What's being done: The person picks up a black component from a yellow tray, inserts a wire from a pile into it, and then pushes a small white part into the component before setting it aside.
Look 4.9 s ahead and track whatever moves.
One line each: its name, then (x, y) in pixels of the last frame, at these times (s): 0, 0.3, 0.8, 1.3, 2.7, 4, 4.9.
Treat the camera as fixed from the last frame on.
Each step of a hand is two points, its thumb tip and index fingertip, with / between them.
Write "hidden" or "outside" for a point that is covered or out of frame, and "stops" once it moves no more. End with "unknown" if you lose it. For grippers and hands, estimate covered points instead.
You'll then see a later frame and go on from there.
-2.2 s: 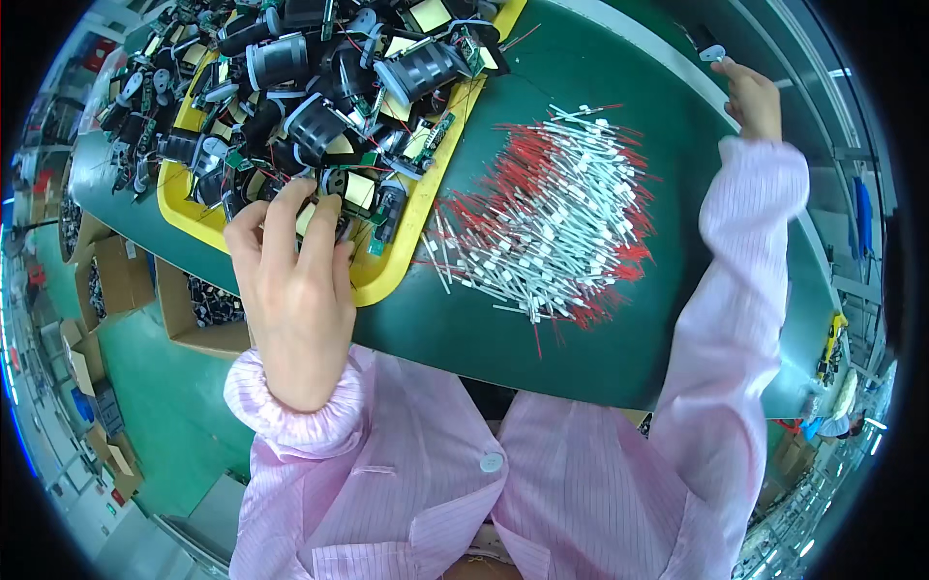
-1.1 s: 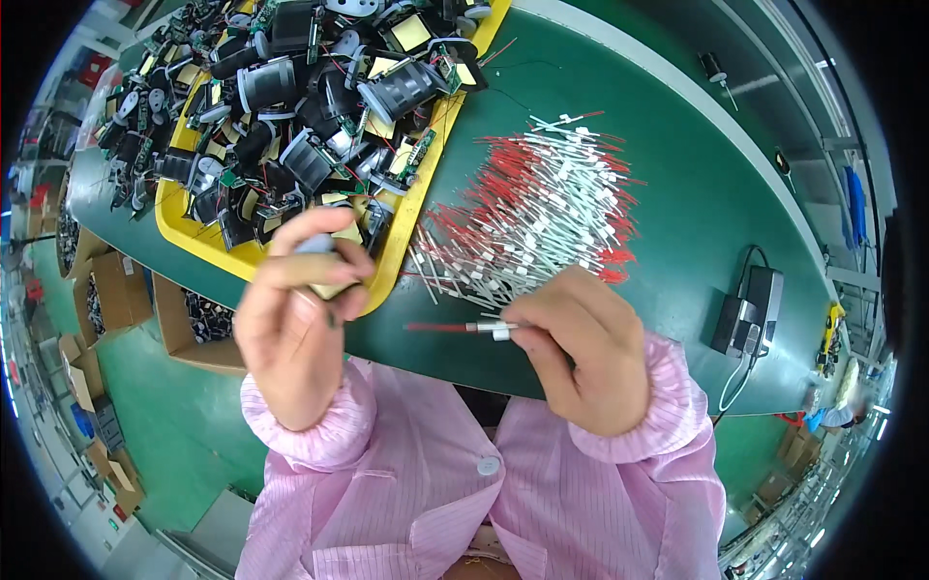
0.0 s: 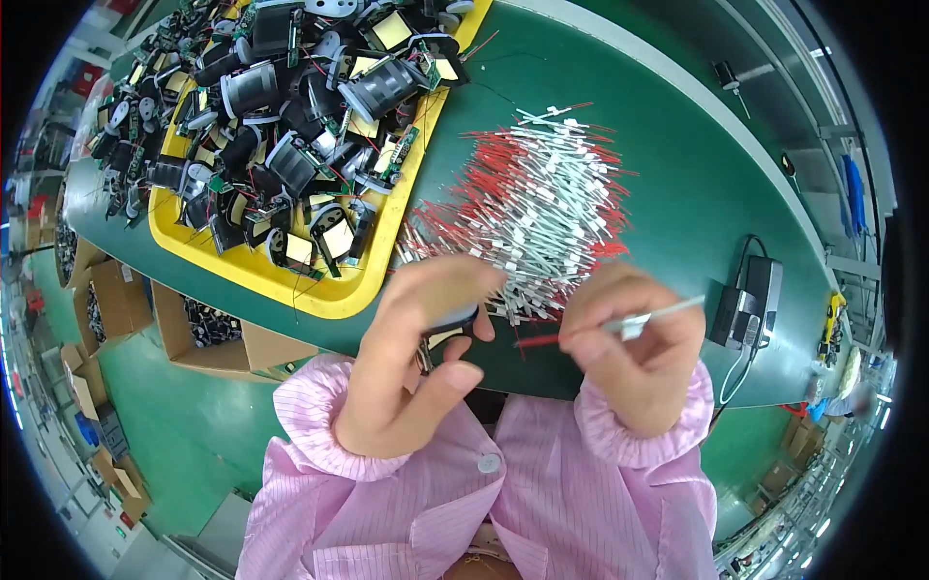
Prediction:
black component with grey cap: (450, 322) (631, 274) (541, 306) (578, 288) (472, 326) (685, 34) (701, 65)
black component with grey cap: (332, 236) (332, 236) (332, 236) (332, 236) (332, 236) (338, 228) (337, 323)
white stem with red wires: (624, 325) (631, 300) (627, 338) (608, 348) (518, 338) (705, 49) (713, 92)
left hand: (479, 365)/(481, 287) (487, 346)/(477, 251) (487, 357)/(499, 299) (485, 352)/(491, 301) (480, 367)/(494, 310) (330, 223)/(316, 201) (358, 347)/(302, 316)
right hand: (569, 340)/(572, 325) (567, 318)/(566, 298) (558, 354)/(566, 343) (534, 365)/(548, 346) (550, 370)/(553, 342) (703, 38)/(696, 50) (533, 323)/(548, 321)

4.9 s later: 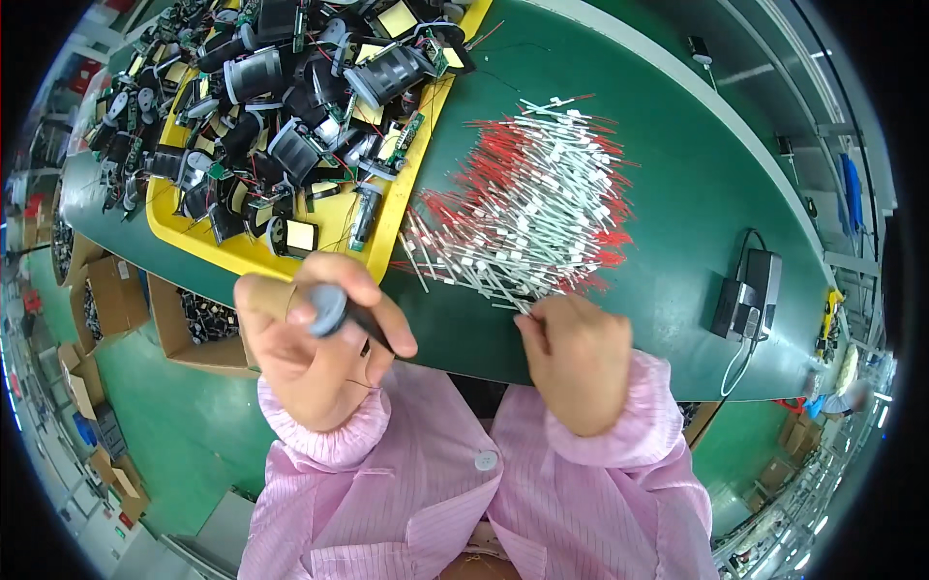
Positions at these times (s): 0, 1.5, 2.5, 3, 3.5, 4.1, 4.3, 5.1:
black component with grey cap: (335, 312) (493, 341) (501, 359) (499, 353) (500, 352) (483, 335) (484, 351) (469, 363)
white stem with red wires: (520, 306) (619, 320) (640, 321) (626, 315) (602, 332) (526, 309) (517, 333) (499, 346)
left hand: (356, 337)/(299, 306) (500, 360)/(507, 294) (518, 384)/(510, 317) (505, 375)/(505, 313) (507, 372)/(504, 306) (493, 341)/(489, 283) (506, 359)/(498, 294) (472, 390)/(481, 334)
right hand: (532, 313)/(547, 310) (546, 345)/(553, 324) (566, 356)/(578, 351) (545, 358)/(560, 344) (545, 366)/(555, 354) (548, 348)/(551, 315) (546, 370)/(548, 339) (508, 374)/(535, 363)

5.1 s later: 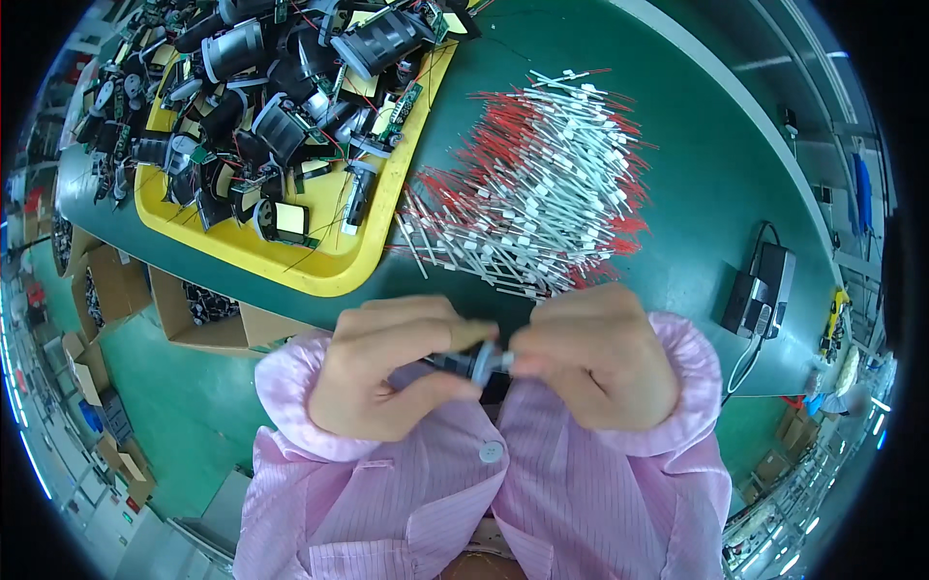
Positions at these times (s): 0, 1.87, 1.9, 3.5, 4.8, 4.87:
black component with grey cap: (472, 362) (721, 30) stops
black component with grey cap: (283, 220) (345, 243) (372, 243) (478, 370) stops
white stem with red wires: (507, 360) (724, 48) (724, 48) (724, 48) hidden hidden
white stem with red wires: hidden (507, 302) (508, 309) (631, 382) (591, 410) (589, 408)
left hand: (474, 387)/(486, 328) (401, 310)/(410, 291) (430, 318)/(438, 301) (504, 372)/(494, 329) (499, 380)/(501, 336) (494, 378)/(500, 336)
right hand: (514, 371)/(543, 362) (552, 322)/(549, 283) (558, 328)/(555, 291) (565, 371)/(573, 360) (541, 381)/(544, 363) (540, 379)/(546, 365)

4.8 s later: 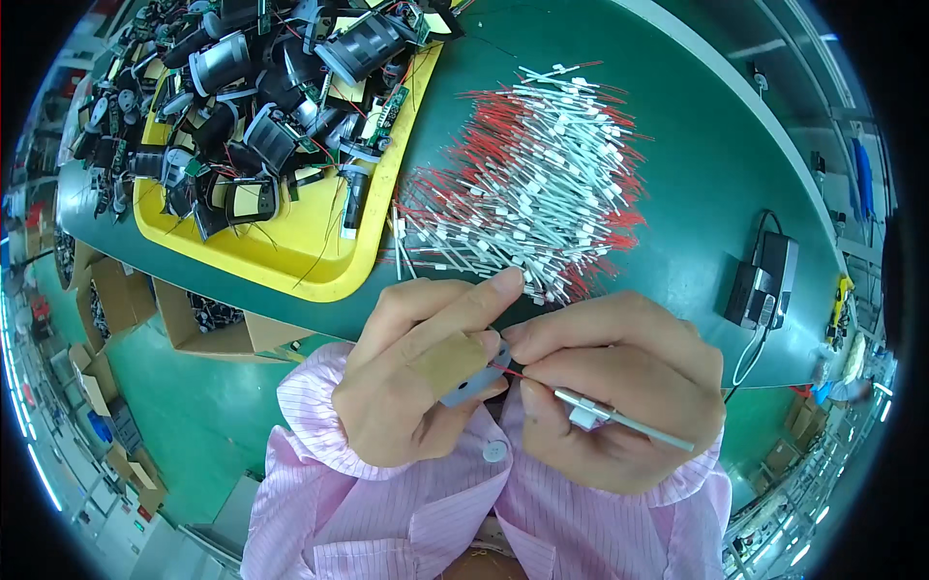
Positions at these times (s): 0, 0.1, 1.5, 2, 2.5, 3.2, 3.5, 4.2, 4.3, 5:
black component with grey cap: (478, 374) (478, 374) (485, 350) (500, 321) outside stops
black component with grey cap: (250, 199) (250, 199) (250, 199) (250, 199) (238, 210) (275, 330) (337, 246) (449, 288) (461, 298) (448, 294)
white stem with red wires: (586, 407) (585, 406) (515, 353) (512, 321) (690, 5) hidden hidden hidden hidden hidden
white stem with red wires: hidden hidden hidden hidden hidden (403, 234) (491, 281) (554, 349) (572, 353) (602, 323)
left hand: (495, 378)/(492, 335) (490, 376)/(491, 335) (476, 367)/(470, 309) (477, 361)/(472, 292) (240, 225)/(239, 189) (272, 338)/(218, 311) (368, 298)/(391, 280) (485, 359)/(496, 350) (497, 359)/(509, 349) (479, 361)/(500, 320)
right hand: (535, 380)/(535, 362) (534, 377)/(537, 363) (527, 367)/(536, 341) (530, 327)/(532, 312) outside/(690, 1) (452, 299)/(430, 274) (529, 292)/(511, 259) (582, 343)/(583, 280) (530, 372)/(519, 311) (543, 349)/(541, 334)

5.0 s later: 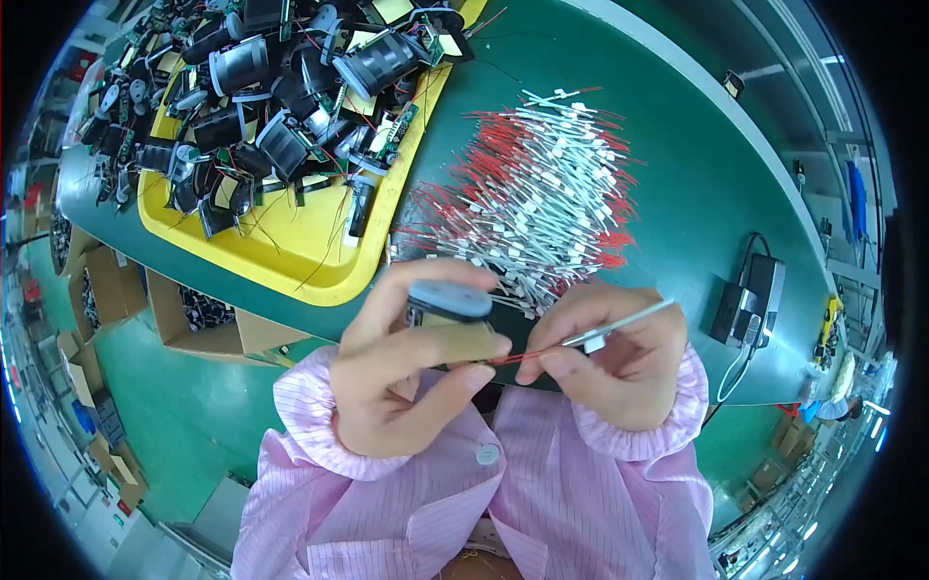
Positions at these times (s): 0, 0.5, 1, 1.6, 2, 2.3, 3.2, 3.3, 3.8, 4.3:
black component with grey cap: (449, 304) (478, 358) (483, 377) (482, 378) (484, 377) (481, 375) (475, 371) stops
white stem with red wires: (591, 336) (621, 349) (620, 392) (598, 399) (595, 410) (586, 414) (576, 413) (575, 415) stops
left hand: (475, 369)/(497, 331) (501, 380)/(471, 326) (510, 392)/(472, 349) (506, 380)/(473, 355) (499, 378)/(475, 355) (490, 375)/(474, 352) (494, 378)/(470, 349) stops
right hand: (535, 359)/(534, 345) (549, 357)/(559, 336) (553, 386)/(571, 373) (543, 378)/(549, 363) (541, 380)/(552, 371) (532, 381)/(550, 370) (525, 369)/(543, 363) (523, 370)/(542, 360) (522, 373)/(529, 365) (516, 383)/(525, 371)

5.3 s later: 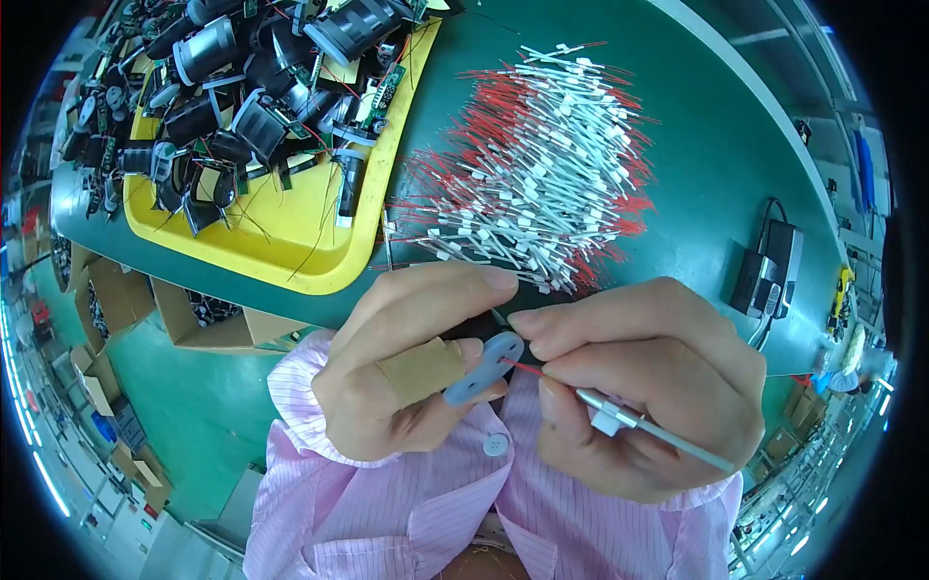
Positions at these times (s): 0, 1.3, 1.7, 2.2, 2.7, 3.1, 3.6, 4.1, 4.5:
black component with grey cap: (483, 367) (467, 369) (465, 369) (467, 363) (468, 366) (463, 368) (455, 345) (447, 328) (469, 366)
white stem with red wires: (610, 410) (600, 412) (597, 418) (597, 406) (602, 406) (574, 415) (595, 422) (658, 361) (615, 357)
left hand: (510, 371)/(475, 342) (511, 391)/(466, 339) (504, 377)/(460, 333) (508, 367)/(460, 332) (513, 368)/(460, 333) (504, 369)/(463, 336) (494, 355)/(457, 261) (482, 350)/(473, 284) (521, 395)/(524, 357)
right hand: (549, 370)/(566, 358) (506, 367)/(541, 348) (500, 362)/(534, 348) (504, 370)/(537, 348) (516, 370)/(544, 348) (506, 352)/(530, 324) (518, 366)/(534, 304) (591, 375)/(628, 320) (546, 398)/(565, 349)

